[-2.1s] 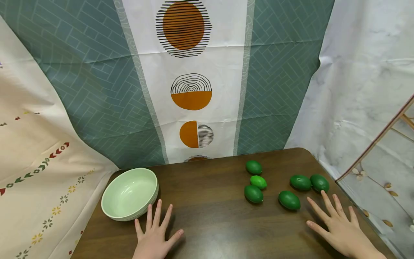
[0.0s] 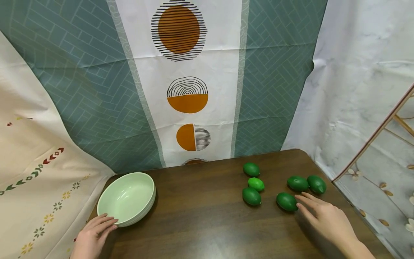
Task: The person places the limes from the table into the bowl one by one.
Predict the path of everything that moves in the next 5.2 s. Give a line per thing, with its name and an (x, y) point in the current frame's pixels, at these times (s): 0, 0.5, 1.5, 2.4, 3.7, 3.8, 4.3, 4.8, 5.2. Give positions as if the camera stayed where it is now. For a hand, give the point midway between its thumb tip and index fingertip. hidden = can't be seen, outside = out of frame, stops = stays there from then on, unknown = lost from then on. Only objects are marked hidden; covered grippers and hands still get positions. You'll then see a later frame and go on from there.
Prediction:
pale green bowl: (127, 199) (127, 200) (138, 202) (170, 207) (202, 207) stops
left hand: (115, 225) (114, 226) (124, 231) (153, 233) (184, 231) stops
right hand: (294, 203) (295, 203) (291, 203) (291, 203) (285, 201) (284, 201) (280, 202) stops

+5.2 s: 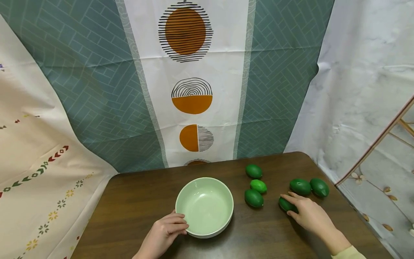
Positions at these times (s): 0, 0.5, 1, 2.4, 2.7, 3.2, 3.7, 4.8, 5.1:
dark green lime: (289, 204) (289, 204) (289, 204) (272, 197) (263, 195) (246, 192) (228, 195) (194, 206) (192, 206)
right hand: (282, 206) (282, 205) (282, 206) (265, 195) (257, 194) (239, 193) (221, 194) (187, 206) (185, 208)

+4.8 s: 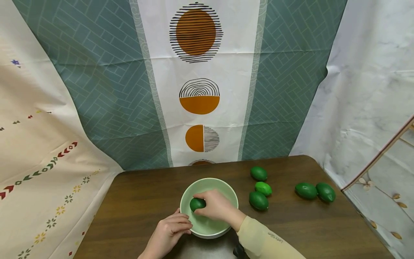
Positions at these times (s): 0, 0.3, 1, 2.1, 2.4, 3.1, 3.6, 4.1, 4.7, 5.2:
right hand: (191, 206) (190, 208) (188, 207) (189, 204) (190, 200) (196, 193) (206, 190) (224, 188) (246, 187) (252, 190)

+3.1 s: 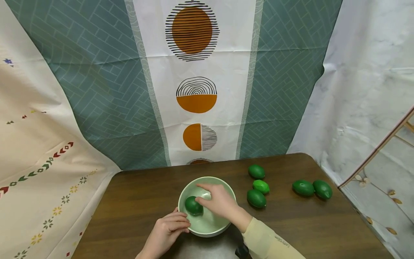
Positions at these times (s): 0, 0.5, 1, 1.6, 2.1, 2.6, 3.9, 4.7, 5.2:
right hand: (194, 192) (203, 189) (222, 187) (243, 185) (250, 189) (250, 194) (249, 197) stops

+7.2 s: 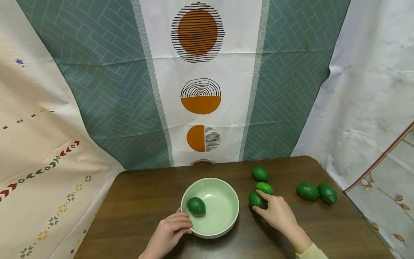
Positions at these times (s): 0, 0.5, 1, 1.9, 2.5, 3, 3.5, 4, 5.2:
dark green lime: (258, 201) (257, 199) (256, 197) (250, 194) (243, 192) (232, 194) (224, 196) (220, 197) (215, 196)
right hand: (253, 200) (253, 199) (252, 197) (246, 194) (239, 192) (228, 194) (220, 197) (216, 197) (211, 196)

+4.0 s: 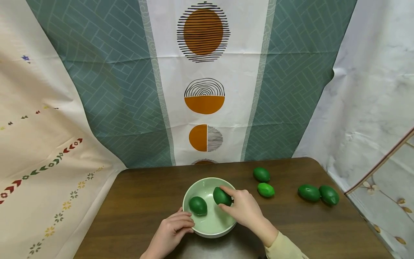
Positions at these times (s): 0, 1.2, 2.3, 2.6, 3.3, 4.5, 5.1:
dark green lime: (223, 196) (218, 196) (211, 197) stops
right hand: (218, 197) (213, 196) (206, 197) (206, 197) (206, 196) (216, 186) (238, 180)

